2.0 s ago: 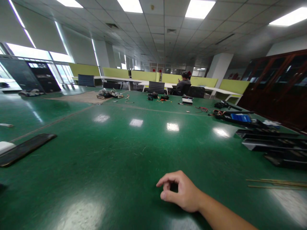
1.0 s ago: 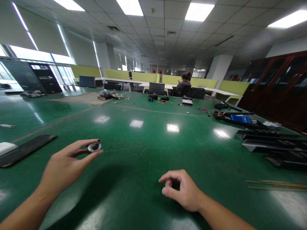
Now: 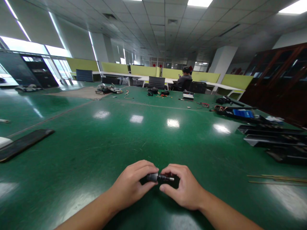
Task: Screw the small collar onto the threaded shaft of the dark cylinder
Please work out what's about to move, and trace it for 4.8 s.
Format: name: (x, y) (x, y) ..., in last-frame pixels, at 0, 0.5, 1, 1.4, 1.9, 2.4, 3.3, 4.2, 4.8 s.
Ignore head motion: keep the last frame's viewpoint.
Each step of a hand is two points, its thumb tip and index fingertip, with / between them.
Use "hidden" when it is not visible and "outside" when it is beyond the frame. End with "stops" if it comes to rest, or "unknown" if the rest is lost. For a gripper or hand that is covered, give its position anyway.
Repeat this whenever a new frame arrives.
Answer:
right hand: (162, 188)/(161, 180) (163, 183)/(161, 182) (163, 184)/(162, 183) (164, 185)/(163, 184) (164, 186)/(165, 186) (164, 186)/(165, 186) (164, 185)/(166, 185) (165, 181)/(167, 183) (166, 181)/(167, 183)

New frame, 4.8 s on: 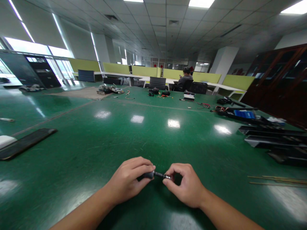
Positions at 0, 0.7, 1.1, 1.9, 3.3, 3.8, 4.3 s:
dark cylinder with threaded shaft: (150, 174) (149, 173) (149, 173) (147, 171) hidden hidden outside
right hand: (166, 181)/(167, 183) (167, 180)/(168, 181) (167, 180)/(169, 182) (167, 178)/(169, 181) (167, 182)/(168, 182) (165, 183)/(166, 184) (163, 183)/(159, 183)

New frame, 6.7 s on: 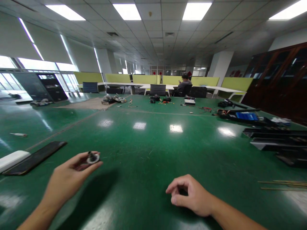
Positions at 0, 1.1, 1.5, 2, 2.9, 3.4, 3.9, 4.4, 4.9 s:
dark cylinder with threaded shaft: (93, 158) (165, 167) (163, 176) (163, 178) (161, 177) stops
small coiled metal collar: hidden (171, 175) (170, 182) (171, 185) (171, 185) (173, 186) stops
left hand: (111, 161)/(107, 152) (165, 181)/(168, 170) (163, 189)/(167, 176) stops
right hand: (171, 201)/(167, 194) (174, 183)/(171, 172) (171, 195)/(170, 175) (172, 191)/(170, 185) (171, 191)/(171, 186) (173, 190)/(173, 187) (174, 190)/(174, 187) stops

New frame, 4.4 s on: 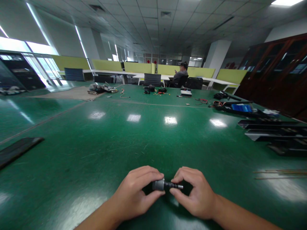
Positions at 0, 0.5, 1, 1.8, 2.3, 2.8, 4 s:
small coiled metal collar: (174, 186) (174, 186) (175, 186) (176, 186) (177, 186) (177, 185) (180, 184)

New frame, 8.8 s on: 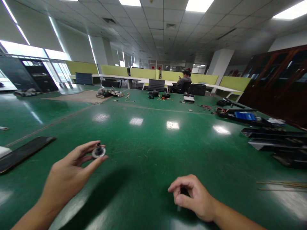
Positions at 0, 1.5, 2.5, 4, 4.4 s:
right hand: (175, 201)/(170, 194) (172, 201)/(168, 195) (174, 200)/(171, 199) (174, 199)/(174, 198) (174, 197)/(175, 197)

